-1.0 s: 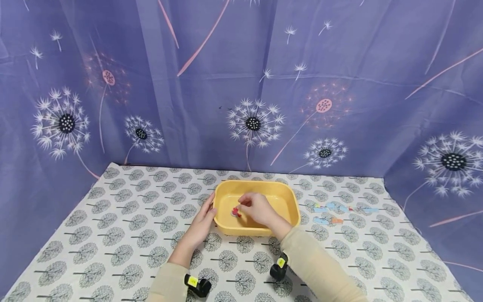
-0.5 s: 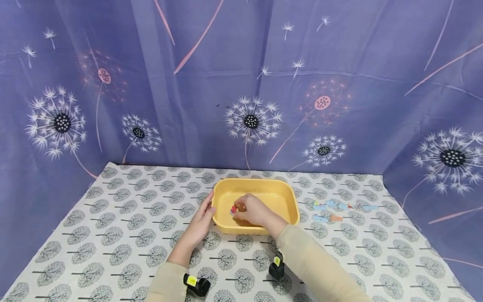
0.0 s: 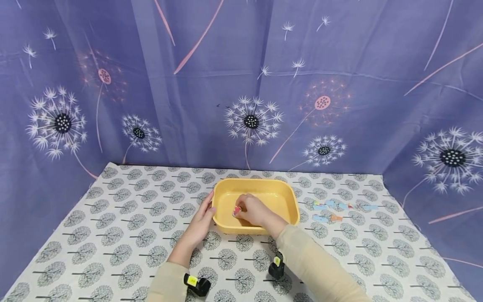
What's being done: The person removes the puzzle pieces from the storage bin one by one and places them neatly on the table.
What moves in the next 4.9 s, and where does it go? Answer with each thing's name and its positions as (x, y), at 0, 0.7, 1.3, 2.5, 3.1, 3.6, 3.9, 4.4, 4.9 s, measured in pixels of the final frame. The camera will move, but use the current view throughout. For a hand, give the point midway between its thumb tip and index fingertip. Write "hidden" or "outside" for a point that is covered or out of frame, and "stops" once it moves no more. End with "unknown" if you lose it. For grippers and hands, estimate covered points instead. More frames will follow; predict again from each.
red and pink puzzle piece: (237, 211) (240, 208) (249, 204) (282, 200) (304, 203) (327, 204) (340, 207) (350, 211) (351, 217)
right hand: (239, 211) (243, 204) (255, 202) (290, 198) (310, 201) (333, 205) (345, 206) (356, 210) (359, 214)

